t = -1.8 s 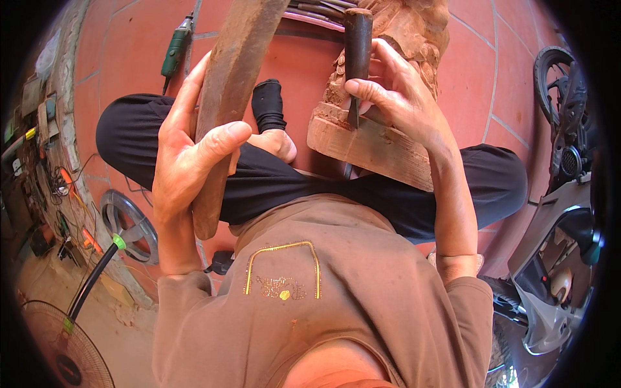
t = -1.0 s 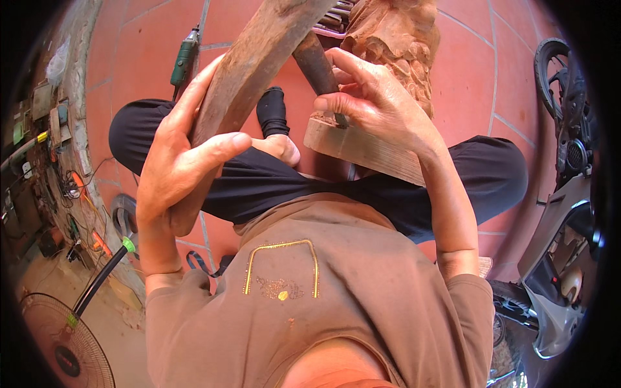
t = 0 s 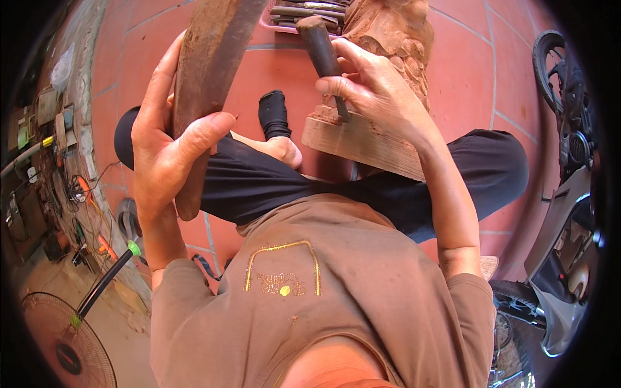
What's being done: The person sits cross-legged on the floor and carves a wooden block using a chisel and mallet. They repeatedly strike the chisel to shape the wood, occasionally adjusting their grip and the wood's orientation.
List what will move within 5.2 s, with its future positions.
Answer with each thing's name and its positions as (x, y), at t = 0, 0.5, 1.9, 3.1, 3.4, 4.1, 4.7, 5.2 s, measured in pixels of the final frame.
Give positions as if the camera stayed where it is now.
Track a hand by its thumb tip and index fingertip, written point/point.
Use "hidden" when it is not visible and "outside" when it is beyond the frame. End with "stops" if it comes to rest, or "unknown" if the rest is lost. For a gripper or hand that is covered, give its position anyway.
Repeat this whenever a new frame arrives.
long wooden mallet: (206, 68) (249, 70) (237, 46) (181, 58) (207, 45) (203, 69) (159, 94) (173, 106)
dark-handled chisel: (327, 64) (335, 59) (341, 58) (343, 59) (345, 60) (320, 70) (292, 90) (283, 96)
left hand: (230, 111)/(189, 38) (258, 110)/(242, 50) (255, 66)/(259, 14) (240, 32)/outside (242, 46)/(245, 5) (229, 76)/(210, 29) (207, 135)/(155, 67) (204, 140)/(165, 84)
right hand: (322, 83)/(326, 60) (325, 74)/(325, 49) (331, 73)/(336, 56) (329, 76)/(330, 58) (333, 73)/(333, 58) (321, 89)/(318, 63) (297, 114)/(290, 83) (292, 116)/(293, 94)

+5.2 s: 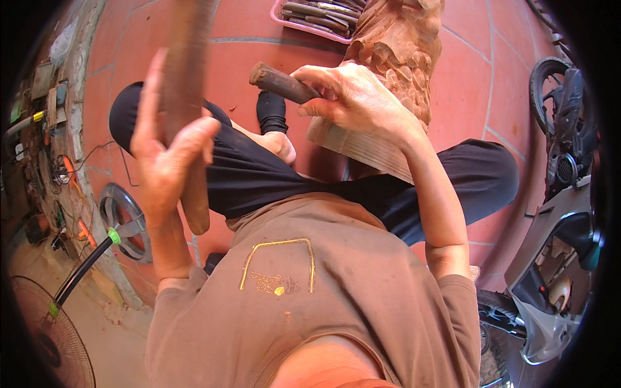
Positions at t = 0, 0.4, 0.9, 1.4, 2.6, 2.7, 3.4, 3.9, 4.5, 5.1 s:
long wooden mallet: (184, 82) (200, 91) (212, 101) (203, 103) (230, 106) (232, 105) (242, 100) (237, 99) stops
dark-handled chisel: (295, 89) (333, 39) (302, 75) (293, 83) (329, 73) (333, 72) (346, 84) (377, 64) (345, 88) (360, 79)
left hand: (214, 122)/(178, 60) (223, 126)/(196, 71) (234, 136)/(199, 70) (229, 140)/(198, 79) (246, 130)/(225, 77) (249, 132)/(227, 78) (262, 125)/(238, 67) (260, 119)/(237, 66) (258, 109)/(237, 64) (259, 116)/(238, 66)
right hand: (302, 111)/(304, 89) (330, 65)/(332, 39) (305, 101)/(302, 68) (297, 106)/(295, 77) (319, 91)/(328, 57) (321, 95)/(330, 61) (330, 105)/(335, 73) (356, 72)/(364, 52) (348, 99)/(330, 87) (349, 95)/(344, 78)

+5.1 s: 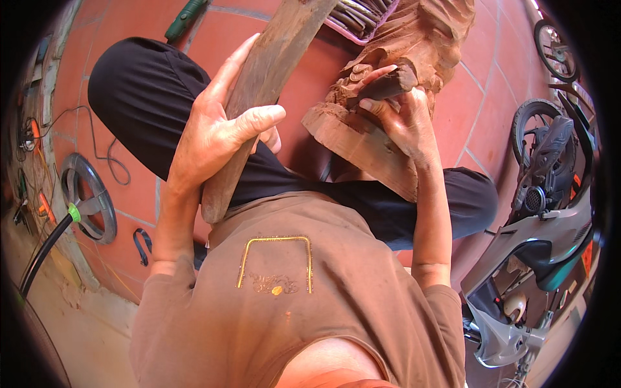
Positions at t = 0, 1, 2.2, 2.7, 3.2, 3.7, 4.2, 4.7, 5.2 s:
long wooden mallet: (258, 80) (268, 80) (268, 73) (303, 73) (316, 80) (310, 63) (318, 71) (283, 60) (281, 54)
dark-handled chisel: (381, 89) (390, 84) (396, 79) (387, 78) (383, 78) (364, 74) (364, 74) (383, 77) (377, 74)
left hand: (287, 109)/(264, 42) (294, 111)/(270, 39) (294, 106)/(272, 33) (307, 121)/outside (308, 125)/(338, 30) (309, 118)/(323, 9) (310, 120)/(320, 28) (296, 106)/(292, 22) (297, 97)/(279, 20)
right hand: (365, 101)/(365, 83) (370, 91)/(374, 75) (374, 86)/(380, 71) (378, 88)/(375, 69) (360, 87)/(369, 71) (355, 85)/(361, 68) (355, 86)/(358, 65) (369, 88)/(370, 74) (365, 82)/(365, 66)

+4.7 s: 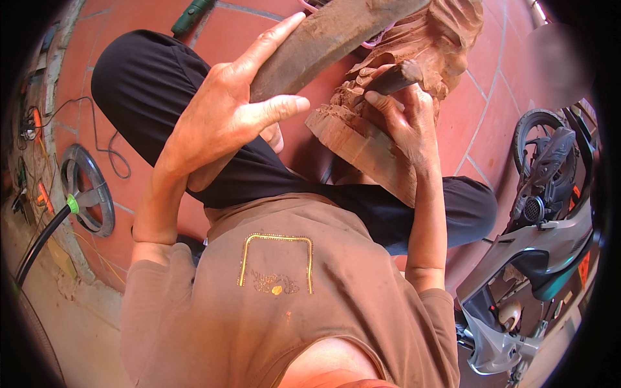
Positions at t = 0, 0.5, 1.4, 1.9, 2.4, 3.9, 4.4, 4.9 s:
long wooden mallet: (291, 60) (289, 54) (283, 50) (280, 44) (287, 41) (272, 50) (255, 46) (251, 38)
dark-handled chisel: (388, 81) (383, 78) (383, 70) (376, 91) (389, 79) (375, 93) (336, 67) (339, 67)
left hand: (302, 107)/(301, 23) (303, 98)/(288, 20) (303, 79)/(280, 5) (308, 71)/(279, 12) (311, 68)/(281, 5) (295, 70)/(272, 12) (283, 51)/(263, 10) (283, 38)/outside
right hand: (374, 92)/(375, 78) (370, 86)/(371, 70) (377, 83)/(369, 62) (368, 104)/(362, 84) (376, 93)/(375, 68) (352, 112)/(359, 79) (329, 84)/(336, 59) (329, 84)/(342, 64)

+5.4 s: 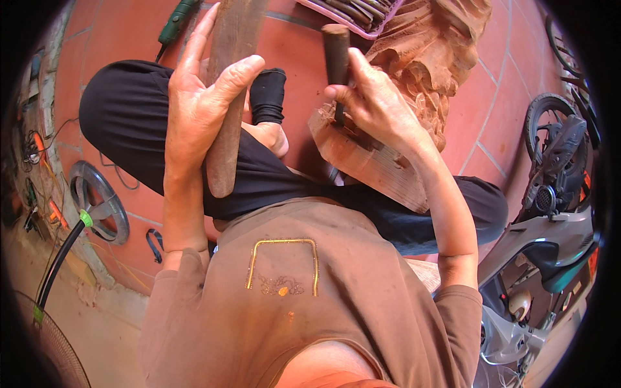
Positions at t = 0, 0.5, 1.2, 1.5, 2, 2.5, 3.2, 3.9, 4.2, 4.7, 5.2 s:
long wooden mallet: (231, 58) (235, 58) (233, 57) (239, 60) (236, 62) (236, 64) (239, 76) (248, 125) (261, 125) (237, 124) (235, 121)
dark-handled chisel: (338, 70) (342, 64) (425, 42) (356, 82) (364, 71) (430, 46) (385, 87) (342, 88) (344, 89) (364, 71) (343, 90)
left hand: (263, 58)/(231, 10) (266, 53)/(228, 8) (264, 59)/(230, 11) (274, 58)/(238, 9) (266, 62)/(233, 12) (265, 62)/(233, 14) (272, 69)/(237, 10) (267, 161)/(223, 69) (280, 164)/(250, 79) (268, 151)/(253, 105) (277, 155)/(251, 107)
right hand: (328, 88)/(341, 66) (332, 84)/(346, 57) (398, 57)/(407, 39) (354, 105)/(356, 72) (360, 90)/(362, 57) (407, 60)/(414, 38) (366, 113)/(372, 75) (344, 109)/(337, 76) (345, 108)/(344, 76) (358, 91)/(352, 47) (357, 111)/(339, 74)

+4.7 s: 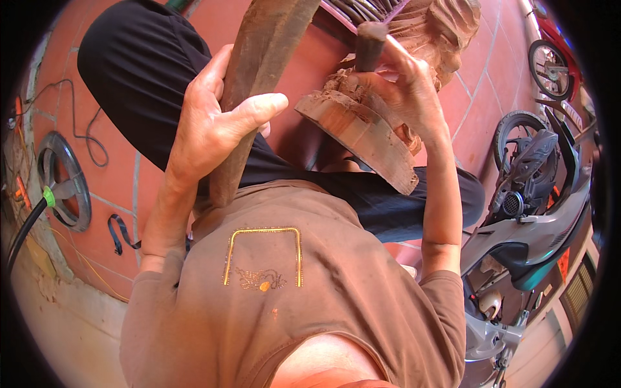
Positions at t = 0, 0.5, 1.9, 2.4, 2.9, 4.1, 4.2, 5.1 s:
long wooden mallet: (255, 70) (256, 64) (239, 69) (250, 81) (261, 77) (244, 68) (257, 70) (268, 63)
dark-handled chisel: (367, 56) (346, 70) (338, 71) (329, 77) (366, 49) (343, 66) (344, 66) (359, 60)
left hand: (285, 97)/(271, 59) (294, 101)/(272, 57) (279, 100)/(257, 56) (280, 116)/(261, 70) (290, 108)/(275, 74) (287, 104)/(272, 61) (293, 110)/(276, 67) (303, 93)/(281, 56)
right hand: (358, 73)/(360, 34) (354, 91)/(344, 54) (346, 93)/(337, 61) (343, 97)/(331, 67) (358, 70)/(366, 38) (352, 90)/(345, 55) (352, 91)/(345, 56) (362, 80)/(359, 44)

